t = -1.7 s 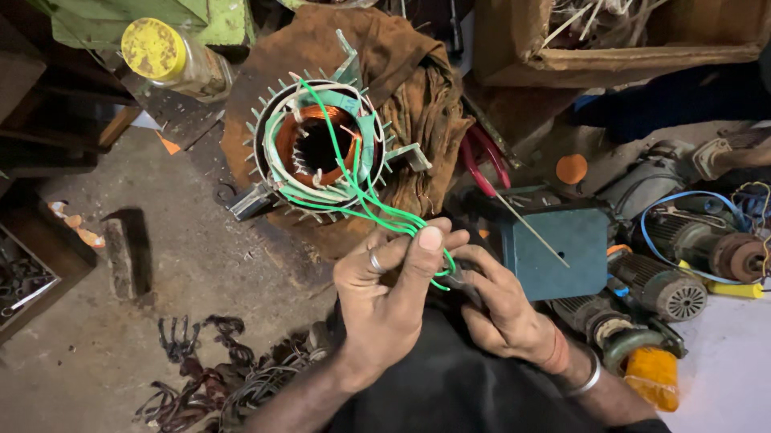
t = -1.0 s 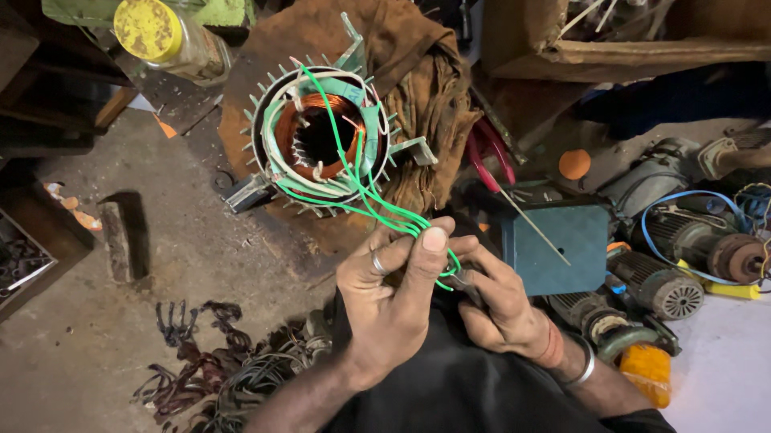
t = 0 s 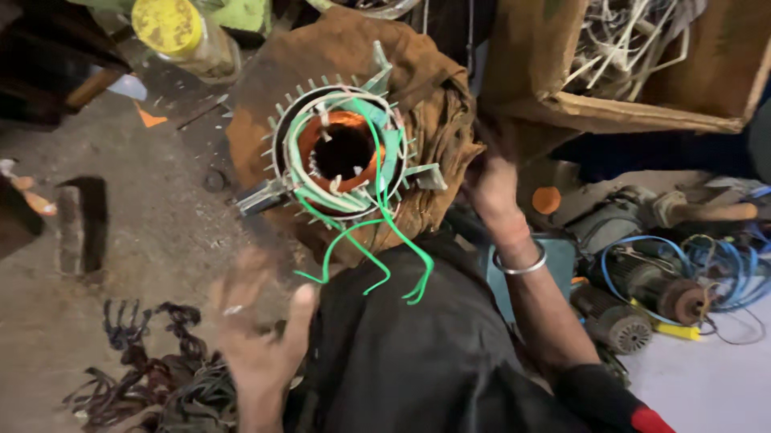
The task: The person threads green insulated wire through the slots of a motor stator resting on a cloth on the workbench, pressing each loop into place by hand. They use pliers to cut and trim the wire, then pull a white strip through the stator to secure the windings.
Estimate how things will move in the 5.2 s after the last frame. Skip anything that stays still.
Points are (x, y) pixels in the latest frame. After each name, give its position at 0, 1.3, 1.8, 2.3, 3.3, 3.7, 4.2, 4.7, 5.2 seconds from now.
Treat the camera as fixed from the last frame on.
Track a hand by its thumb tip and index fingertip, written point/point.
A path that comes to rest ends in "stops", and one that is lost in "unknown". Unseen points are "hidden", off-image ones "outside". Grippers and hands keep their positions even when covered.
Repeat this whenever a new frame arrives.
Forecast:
motor stator with copper windings: (341, 152) (367, 170) (325, 159) (250, 144) stops
green insulated lead wire: (424, 256) (424, 256) (424, 256) (424, 256) (424, 256) (424, 256) (424, 256) (319, 263) (388, 252)
long white insulating sleeve: hidden (656, 176) hidden hidden (656, 191) (649, 179) (575, 216) (486, 203) (484, 202)
red-handled pliers: (479, 180) (479, 180) (479, 180) (479, 180) (496, 158) (482, 131) (452, 126) stops
left hand: (308, 284)/(269, 257) (286, 216)/(279, 206) (220, 141)/(232, 146) (89, 276)/(104, 275) (502, 150)/(496, 131) (482, 92)/(461, 71) (402, 287)/(386, 293) (327, 278)/(314, 279) (422, 307)/(410, 305)
right hand: (463, 169)/(476, 130) (715, 198)/(698, 183) unknown

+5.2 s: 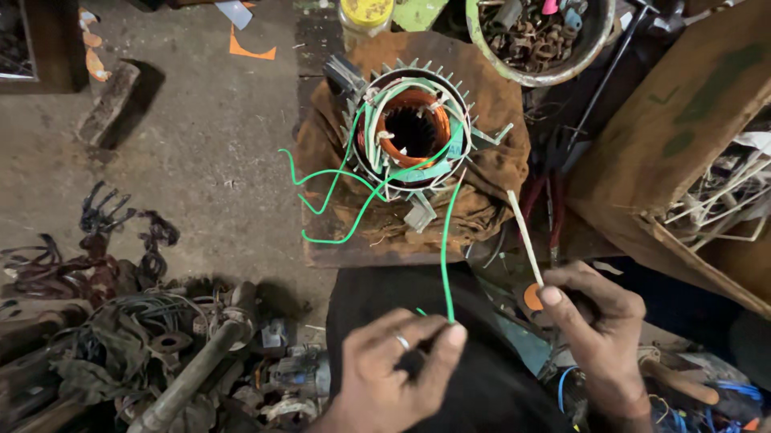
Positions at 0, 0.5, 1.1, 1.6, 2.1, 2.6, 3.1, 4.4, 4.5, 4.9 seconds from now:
green insulated lead wire: (445, 271) (479, 281) (507, 279) (505, 176) (568, 147) (560, 122) (506, 256) (576, 108) (578, 101) (578, 149)
long white insulating sleeve: (535, 271) (522, 294) (586, 234) (695, 294) (710, 268) (733, 239) (738, 265) (676, 287) (675, 288) (719, 283)
left hand: (457, 332)/(447, 326) (506, 340)/(503, 338) (549, 364)/(540, 348) (461, 197)/(496, 195) (536, 154)/(543, 116) (546, 129)/(566, 47) (456, 208)/(477, 183) (464, 184)/(478, 156) (467, 184)/(479, 157) (455, 185)/(480, 152)
right hand: (549, 292)/(545, 280) (538, 310)/(530, 295) (600, 252)/(586, 228) (667, 251)/(667, 224) (614, 222)/(625, 206) (556, 169)/(569, 145) (530, 139)/(547, 120) (531, 137)/(555, 124) (527, 137)/(551, 124) (528, 159)/(524, 149)

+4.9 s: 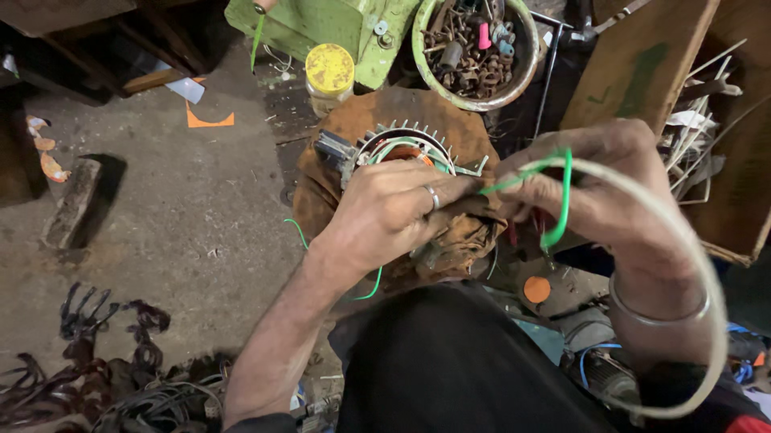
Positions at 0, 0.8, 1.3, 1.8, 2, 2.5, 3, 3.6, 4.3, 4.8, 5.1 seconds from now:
green insulated lead wire: (548, 162) (526, 130) (530, 104) (515, 108) (517, 109) (523, 136) (531, 138) (565, 285) stops
long white insulating sleeve: (696, 253) (724, 250) (736, 222) (717, 246) (717, 254) (744, 225) (759, 230) (549, 312) (734, 319) (468, 269) (450, 273)
left hand: (452, 215)/(468, 184) (441, 216)/(464, 188) (437, 222)/(448, 203) (422, 217)/(447, 197) (421, 222)/(444, 198) (432, 225)/(457, 194) (441, 218)/(459, 195) (603, 393)/(619, 375) (696, 402)/(691, 411) (461, 278)/(458, 284) (450, 280)/(442, 279)
right hand: (512, 183)/(505, 174) (498, 179)/(493, 181) (491, 164)/(491, 176) (492, 171)/(475, 158) (506, 167)/(479, 139) (540, 148)/(497, 123) (551, 143)/(511, 129) (597, 287)/(593, 262) outside/(746, 428) (606, 282)/(611, 269) (447, 260)/(471, 238)

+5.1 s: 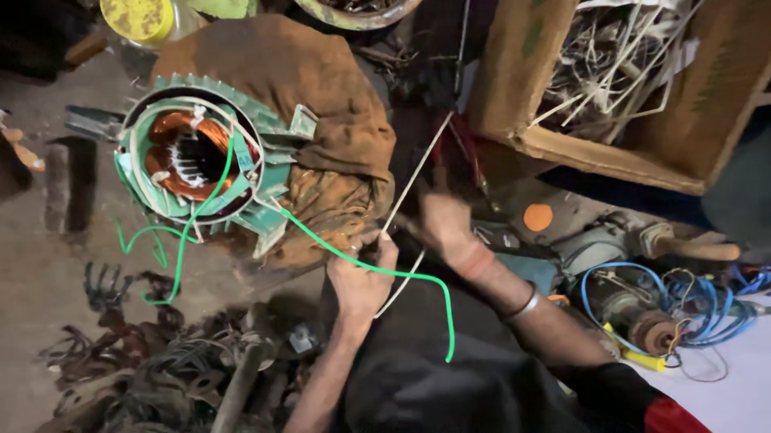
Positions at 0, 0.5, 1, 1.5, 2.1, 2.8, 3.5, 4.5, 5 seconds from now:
metal scissors: hidden (443, 233) (438, 254) (433, 242) (444, 248) (450, 227) hidden hidden hidden
long white insulating sleeve: (385, 229) (397, 222) (409, 225) (435, 179) (461, 161) outside (465, 64) (453, 106) (453, 106)
short white sleeve piece: hidden hidden hidden hidden hidden (441, 230) (477, 182) (616, 329) (549, 412)
left hand: (385, 237)/(379, 235) (393, 230)/(388, 229) (403, 230)/(400, 226) (398, 235)/(399, 225) (426, 218)/(422, 220) (390, 43)/(417, 52) (413, 251)/(409, 247) (412, 326)/(438, 297) (419, 302)/(464, 267)
right hand: (391, 212)/(420, 183) (455, 263)/(431, 243) (460, 287)/(429, 251) (465, 270)/(456, 258) (461, 268)/(449, 261) (467, 235)/(434, 251) outside (502, 314)/(496, 301) (470, 302)/(477, 299)

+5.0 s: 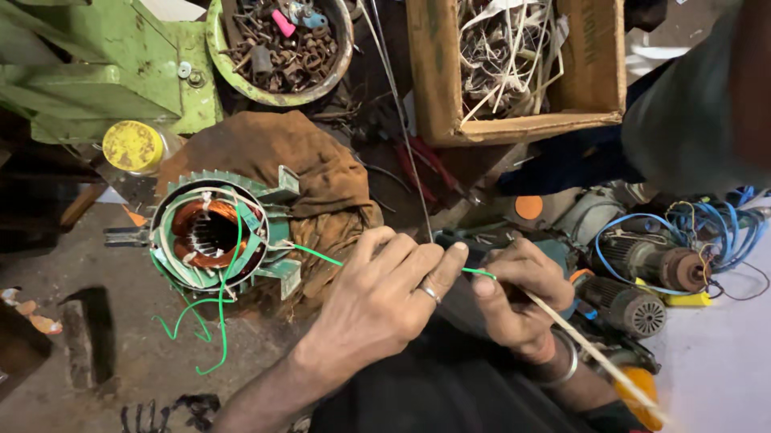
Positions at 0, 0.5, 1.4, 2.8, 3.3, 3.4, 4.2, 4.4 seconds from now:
green insulated lead wire: (404, 267) (400, 269) (397, 269) (362, 256) (377, 261) (372, 260) (331, 245) (321, 242)
short white sleeve piece: (584, 345) (574, 345) (576, 279) (558, 250) (532, 237) (527, 244) (486, 238) (483, 226)
left hand: (434, 290)/(457, 245) (429, 286)/(447, 244) (446, 285)/(444, 263) (412, 276)/(412, 249) (383, 275)/(385, 246) (363, 270)/(373, 249) (346, 264)/(336, 229) (306, 260)/(292, 224)
right hand: (480, 279)/(485, 275) (480, 266)/(480, 255) (549, 257)/(515, 269) (477, 259)/(471, 249) (454, 254)/(449, 247) (449, 257)/(444, 251) (392, 243)/(393, 236) (401, 242)/(399, 233)

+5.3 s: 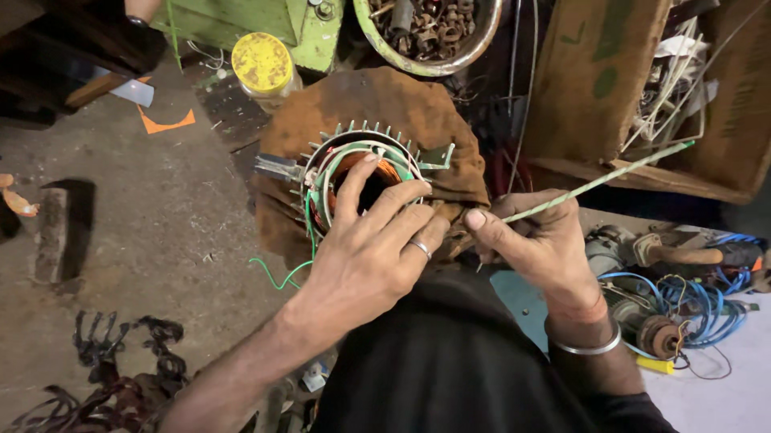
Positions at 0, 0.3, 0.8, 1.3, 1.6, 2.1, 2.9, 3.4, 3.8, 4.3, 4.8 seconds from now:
short white sleeve piece: (578, 191) (562, 196) (563, 221) (551, 225) (533, 201) (533, 223) (534, 245) (545, 237) (537, 218) (535, 231) (543, 230)
left hand: (427, 241)/(434, 216) (431, 238)/(435, 221) (420, 241)/(429, 217) (422, 234)/(425, 221) (404, 242)/(412, 217) (395, 235)/(413, 218) (701, 317)/(663, 290) (750, 390)/(738, 332) (729, 371)/(727, 333) (739, 345)/(739, 293) (752, 399)/(756, 341)
right hand: (473, 218)/(487, 246) (472, 210)/(494, 253) (480, 221)/(470, 212) (460, 230)/(459, 233) (447, 230)/(445, 224) (434, 233)/(429, 224) (472, 229)/(474, 212) (457, 211)/(475, 206) (450, 208)/(478, 210) (456, 223)/(468, 201) (484, 218)/(488, 200)

